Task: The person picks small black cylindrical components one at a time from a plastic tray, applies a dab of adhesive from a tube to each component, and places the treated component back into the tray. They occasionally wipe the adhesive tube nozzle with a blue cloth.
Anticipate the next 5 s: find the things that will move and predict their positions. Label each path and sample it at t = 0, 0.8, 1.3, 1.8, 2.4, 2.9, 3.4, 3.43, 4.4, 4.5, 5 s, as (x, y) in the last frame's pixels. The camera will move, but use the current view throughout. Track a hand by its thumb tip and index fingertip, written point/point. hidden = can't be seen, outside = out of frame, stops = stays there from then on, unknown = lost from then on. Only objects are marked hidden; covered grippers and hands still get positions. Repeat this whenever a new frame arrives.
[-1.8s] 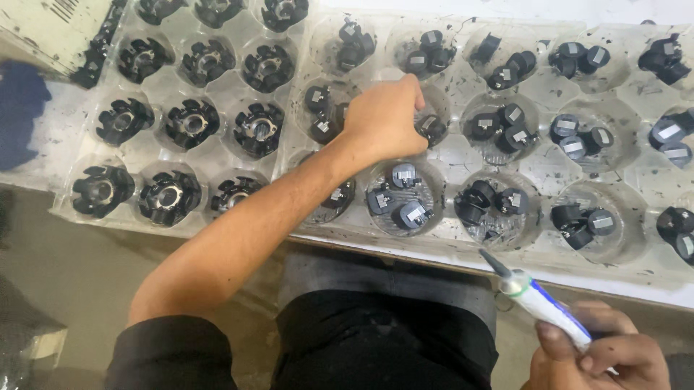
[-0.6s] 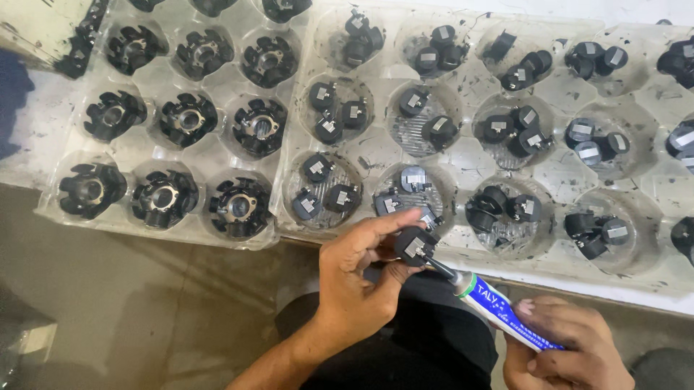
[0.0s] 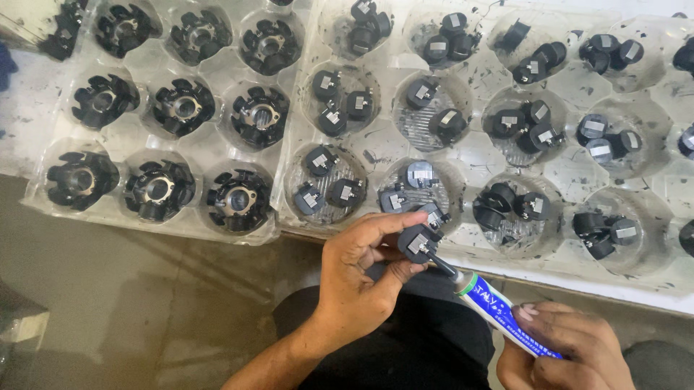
blue and white adhesive tube: (499, 311) (505, 312) (507, 314) (506, 311) (541, 311) (528, 301) (520, 307) (520, 305) (494, 313) stops
small black cylindrical component: (418, 244) (421, 250) (431, 269) (426, 266) (406, 133) (404, 121) (406, 124) (406, 124) (413, 130) stops
small black cylindrical component: (448, 124) (448, 124) (448, 124) (448, 124) (448, 124) (448, 124) (448, 124) (448, 124) (412, 251) stops
left hand: (420, 264)/(424, 217) (426, 271)/(422, 224) (422, 287)/(428, 248) (411, 279)/(429, 243) (410, 157)/(406, 111) (415, 141)/(385, 123) (423, 117)/(444, 108) (424, 118)/(443, 107) (416, 265)/(420, 227) (419, 264)/(422, 228) (411, 274)/(420, 227)
right hand: (498, 324)/(540, 354) (494, 331)/(527, 360) (524, 347)/(551, 371) (513, 342)/(550, 376) (528, 334)/(564, 369) (530, 316)/(570, 357) (518, 322)/(556, 358) (519, 321)/(557, 358) (504, 328)/(541, 349) (503, 324)/(540, 349) (500, 334)/(542, 370)

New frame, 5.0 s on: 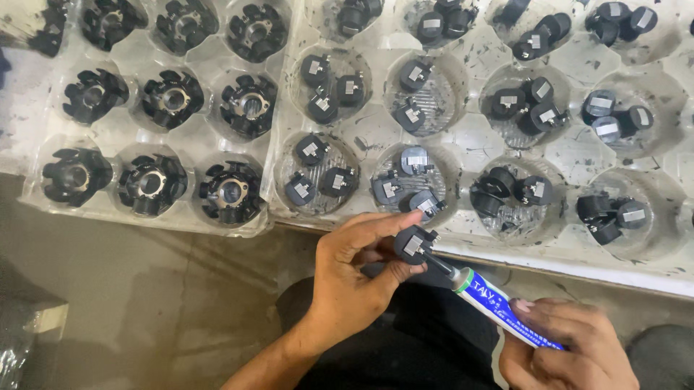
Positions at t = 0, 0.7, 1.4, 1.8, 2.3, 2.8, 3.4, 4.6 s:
blue and white adhesive tube: (494, 303) (498, 300) (522, 292) (509, 301) (504, 301) (558, 308) (530, 299) (584, 292)
small black cylindrical component: (413, 245) (407, 238) (416, 249) (423, 257) (418, 258) (427, 160) (442, 97) (440, 96)
left hand: (411, 263)/(418, 216) (414, 258)/(414, 209) (423, 269)/(421, 224) (415, 275)/(420, 235) (405, 268)/(425, 237) (429, 185)/(430, 135) (431, 110)/(437, 87) (342, 8)/outside
right hand: (504, 322)/(547, 357) (504, 318)/(542, 351) (520, 317)/(560, 343) (536, 349)/(560, 354) (517, 326)/(552, 351) (555, 312)/(605, 355) (534, 309)/(569, 341) (582, 303)/(603, 333)

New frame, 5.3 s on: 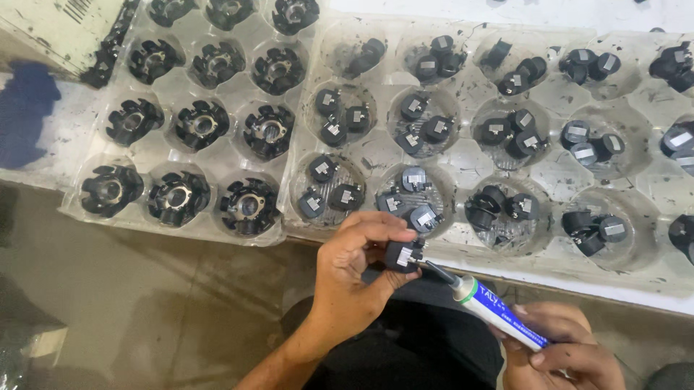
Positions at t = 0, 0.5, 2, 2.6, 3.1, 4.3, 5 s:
blue and white adhesive tube: (499, 311) (488, 316) (487, 319) (501, 321) (498, 317) (524, 320) (481, 305)
small black cylindrical component: (402, 256) (406, 257) (413, 258) (422, 273) (422, 272) (371, 173) (339, 38)
left hand: (416, 272)/(409, 234) (411, 274)/(414, 229) (422, 278)/(419, 232) (424, 289)/(429, 248) (418, 288)/(428, 251) (380, 194)/(372, 151) (339, 43)/(336, 24)
right hand: (500, 329)/(537, 342) (502, 333)/(539, 356) (499, 333)/(537, 364) (504, 368)/(533, 371) (503, 328)/(539, 360) (534, 324)/(578, 364) (490, 313)/(530, 358)

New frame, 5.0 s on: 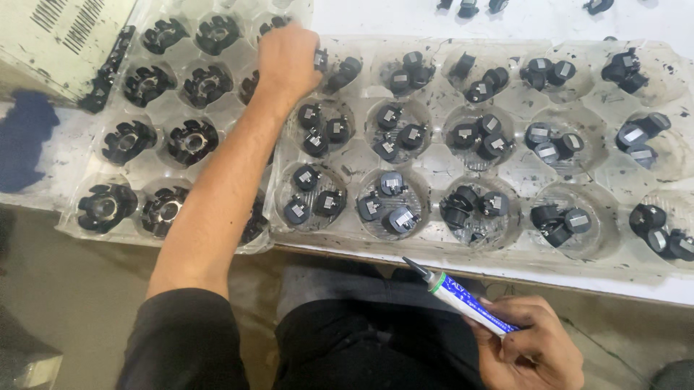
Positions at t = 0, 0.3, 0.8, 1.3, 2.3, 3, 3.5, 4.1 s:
small black cylindrical component: (337, 80) hidden hidden hidden (363, 251) (373, 258) (373, 256) (380, 256)
left hand: (321, 63)/(317, 46) (340, 68)/(329, 60) (348, 82)/(325, 79) (342, 82)/(325, 68) (371, 264)/(364, 228) (380, 274)/(376, 238) (383, 273)/(379, 234) (390, 276)/(386, 238)
right hand: (472, 309)/(511, 350) (471, 305)/(507, 340) (466, 311)/(500, 347) (464, 310)/(496, 345) (464, 306)/(503, 329) (467, 312)/(504, 346) (465, 318)/(500, 346) (475, 314)/(507, 344)

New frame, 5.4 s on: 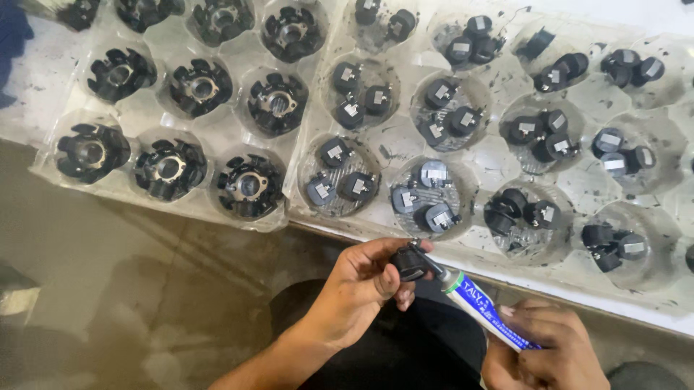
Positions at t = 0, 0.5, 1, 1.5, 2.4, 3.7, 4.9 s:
blue and white adhesive tube: (481, 307) (488, 300) (458, 295) (446, 292) (512, 288) (491, 325) (506, 326)
small black cylindrical component: (410, 262) (329, 3) hidden hidden (364, 33) stops
small black cylindrical component: (401, 25) (401, 25) (401, 25) (401, 25) (404, 219) (415, 254) (430, 273)
left hand: (392, 269)/(422, 247) (332, 34)/outside (364, 19)/outside (397, 20)/outside (407, 231)/(416, 185) (416, 274)/(421, 227) (427, 291)/(438, 251)
right hand: (486, 336)/(518, 357) (494, 311)/(536, 348) (472, 305)/(508, 342) (454, 300)/(493, 338) (509, 306)/(540, 324) (515, 371)/(536, 362) (519, 340)/(547, 337)

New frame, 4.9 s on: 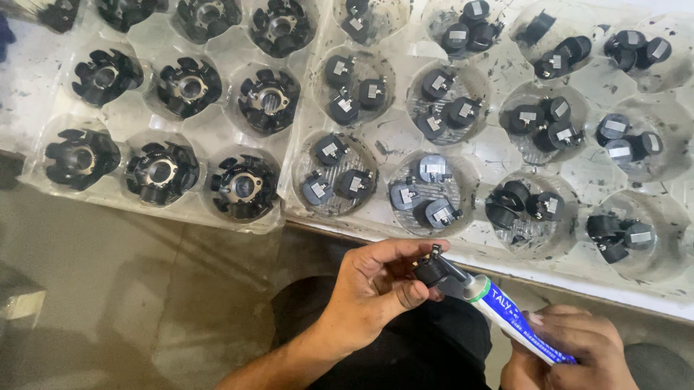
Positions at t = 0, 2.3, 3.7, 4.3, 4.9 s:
blue and white adhesive tube: (510, 317) (473, 230) (340, 233) (336, 264) (347, 260)
blue cloth: hidden outside (215, 219) (260, 230) (272, 237)
small black cylindrical component: (430, 269) (396, 13) stops
left hand: (428, 287)/(439, 246) outside (245, 236)/(264, 200) (252, 263)/(249, 254) (269, 276)/(257, 266)
right hand: (523, 330)/(551, 327) (479, 209)/(498, 218) (343, 242)/(377, 246) (397, 271)/(373, 239) (388, 276)/(376, 252)

